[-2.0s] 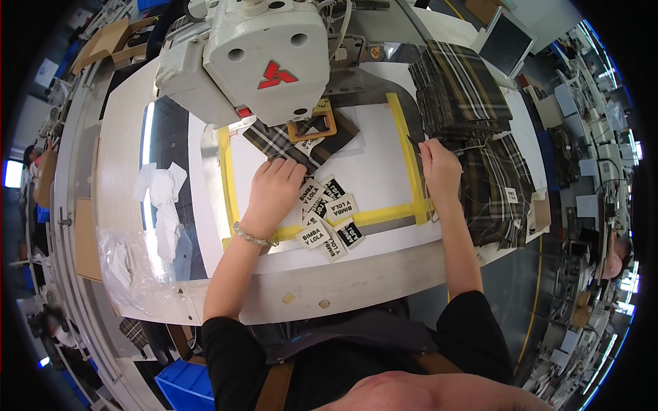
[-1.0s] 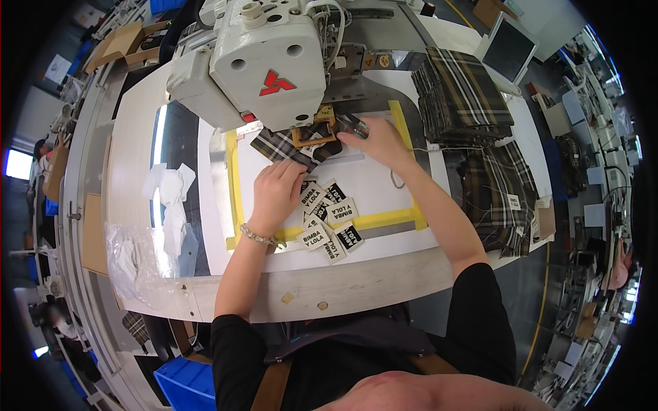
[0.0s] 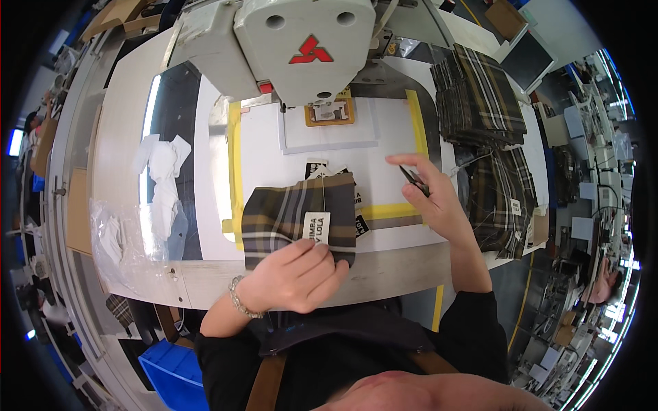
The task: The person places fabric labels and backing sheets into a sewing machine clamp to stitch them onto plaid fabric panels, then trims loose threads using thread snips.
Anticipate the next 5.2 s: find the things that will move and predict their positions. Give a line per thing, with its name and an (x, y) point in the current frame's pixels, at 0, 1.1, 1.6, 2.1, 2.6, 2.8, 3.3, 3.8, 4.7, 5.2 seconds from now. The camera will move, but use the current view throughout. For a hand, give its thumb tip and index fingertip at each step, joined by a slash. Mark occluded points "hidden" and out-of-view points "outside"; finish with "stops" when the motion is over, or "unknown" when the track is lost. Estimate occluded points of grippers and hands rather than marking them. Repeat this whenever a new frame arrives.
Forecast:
plaid fabric panel with label: (301, 217) (278, 248) (292, 249) (291, 278) (371, 261) (368, 218) (326, 193) (449, 186) (500, 185) (500, 185)
green-handled thread snips: (416, 181) (332, 166) (321, 178) (428, 142) (427, 132) stops
bunch of white backing sheets: (164, 158) (164, 158) (164, 158) (164, 158) (164, 158) (164, 158) (164, 158) (164, 158) (164, 158) (162, 145)
left hand: (327, 266)/(340, 261) (303, 302)/(314, 294) (312, 299)/(324, 294) (275, 306)/(268, 306) (360, 333)/(370, 328) (353, 313)/(345, 299) (310, 216)/(285, 178) (293, 223)/(277, 190) (203, 185)/(181, 167) (173, 146)/(160, 139)
right hand: (396, 186)/(392, 174) (343, 173)/(340, 155) (330, 184)/(324, 167) (418, 147)/(426, 137) (401, 228)/(365, 239) (387, 219)/(366, 212) (348, 210)/(343, 185) (451, 209)/(463, 180) (446, 157)/(444, 147) (436, 159)/(431, 153)

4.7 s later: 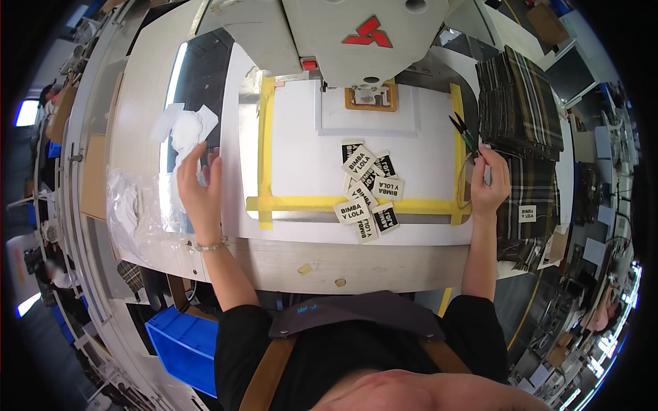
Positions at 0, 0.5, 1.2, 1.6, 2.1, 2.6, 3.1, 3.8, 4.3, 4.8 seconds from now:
bunch of white backing sheets: (187, 129) (184, 118) (345, 143) (346, 142) (339, 145) (248, 106) stops
white backing sheet: hidden hidden hidden hidden hidden (344, 135) (337, 151) (339, 157) (345, 154) (338, 137)
white backing sheet: hidden hidden hidden hidden hidden hidden hidden hidden (338, 152) (281, 105)
left hand: (225, 162)/(203, 142) (195, 119)/(182, 112) (351, 152)/(349, 137) (339, 147)/(337, 126) (325, 141)/(330, 135) (267, 99)/(265, 95) (333, 151)/(334, 129) (337, 156)/(340, 133) (332, 161)/(335, 149) (277, 97)/(276, 97)
right hand: (478, 157)/(478, 148) (468, 158)/(464, 151) (348, 146)/(351, 131) (356, 136)/(357, 135) (357, 141)/(361, 139) (358, 133)/(367, 136) (346, 145)/(349, 145) (352, 143)/(348, 145) (352, 138)/(351, 143) (354, 128)/(356, 134)

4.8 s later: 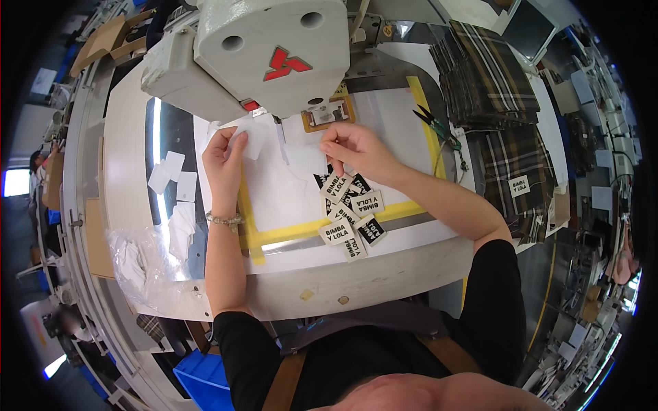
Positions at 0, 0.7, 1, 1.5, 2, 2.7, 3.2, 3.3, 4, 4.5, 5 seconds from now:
white backing sheet: (308, 161) (306, 179) (311, 205) (340, 269) (334, 262) (342, 259) (364, 252) (365, 259) (352, 211) (338, 136) (332, 140)
white backing sheet: (250, 142) (225, 126) (225, 126) (225, 126) (225, 126) (225, 126) (225, 126) (225, 126) (225, 126) hidden hidden
white backing sheet: hidden hidden hidden hidden hidden (333, 264) (271, 209) hidden hidden hidden hidden
left hand: (244, 135)/(244, 135) (293, 186)/(283, 168) (296, 219)/(287, 201) (326, 281)/(318, 269) (318, 275)/(310, 254) (323, 270)/(312, 264) (277, 216)/(257, 194) (320, 241)/(317, 215) (330, 215)/(333, 216) (318, 153)/(323, 150) (324, 165)/(333, 156)
right hand: (321, 149)/(325, 154) (322, 162)/(323, 165) (332, 185)/(334, 190) (349, 284)/(340, 270) (350, 261)/(348, 259) (357, 260)/(348, 237) (372, 263)/(373, 226) (373, 266)/(368, 234) (372, 225)/(357, 213) (350, 152)/(344, 146) (349, 148)/(343, 142)

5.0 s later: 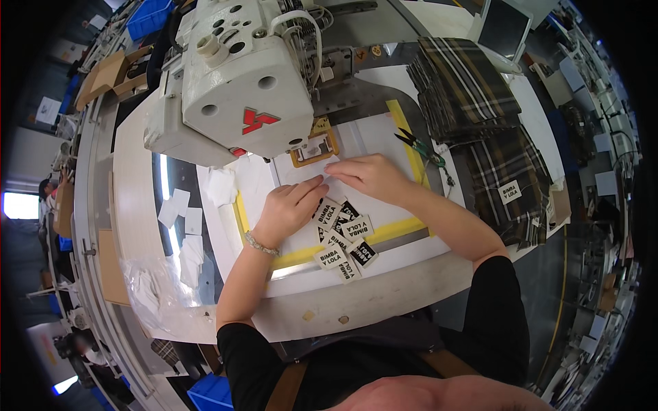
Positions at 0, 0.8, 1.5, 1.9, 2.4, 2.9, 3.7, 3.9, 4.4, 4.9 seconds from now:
white backing sheet: (321, 172) (322, 167) (314, 151) (314, 151) (314, 150) (314, 150) hidden hidden hidden hidden
left hand: (315, 195)/(323, 186) (315, 193)/(323, 178) (323, 200)/(321, 180) (323, 200)/(320, 174) (321, 198)/(317, 170) (321, 197)/(318, 171) (336, 188)/(324, 150) (346, 188)/(328, 146) (357, 181)/(333, 142) (358, 176)/(336, 137)
right hand: (337, 178)/(331, 173) (344, 185)/(335, 180) (342, 188)/(331, 181) (344, 188)/(331, 178) (339, 191)/(327, 175) (339, 191)/(328, 174) (334, 190)/(324, 173) (336, 191)/(326, 173) (337, 185)/(333, 175) (341, 179)/(335, 171)

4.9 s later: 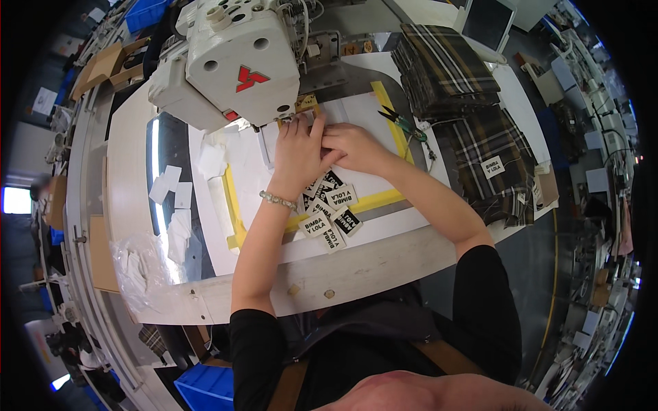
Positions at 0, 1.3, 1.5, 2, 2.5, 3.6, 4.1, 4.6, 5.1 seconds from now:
left hand: (342, 152)/(321, 114) (256, 194)/(239, 163) (249, 190)/(224, 166) (321, 184)/(315, 158) (343, 178)/(325, 140) (323, 175)/(311, 140) (335, 178)/(321, 141) (328, 177)/(312, 145) (329, 178)/(311, 145)
right hand: (326, 156)/(320, 147) (347, 151)/(344, 144) (369, 145)/(364, 137) (471, 147)/(471, 138) (455, 152)/(455, 146) (348, 144)/(344, 126) (331, 129)/(326, 118) (331, 132)/(328, 123) (334, 127)/(330, 120)

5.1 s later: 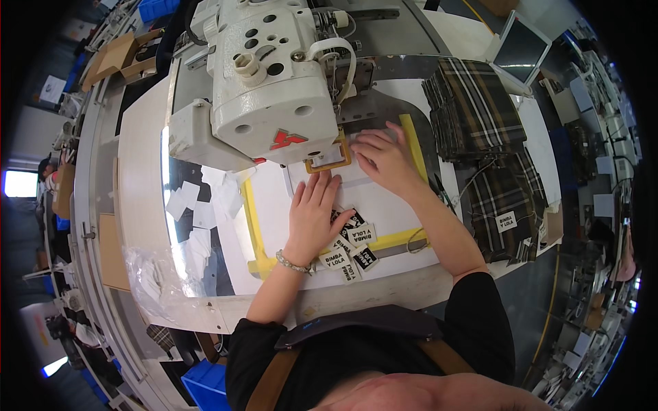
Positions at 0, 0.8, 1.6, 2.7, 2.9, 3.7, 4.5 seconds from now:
left hand: (351, 209)/(337, 176) (351, 210)/(341, 184) (357, 191)/(340, 161) outside outside (473, 148)/(472, 130) (470, 141)/(461, 119)
right hand: (360, 157)/(357, 150) (358, 157)/(354, 151) (357, 149)/(356, 146) (383, 156)/(379, 152) (432, 165)/(433, 161) (481, 159)/(488, 141) (468, 169)/(475, 145)

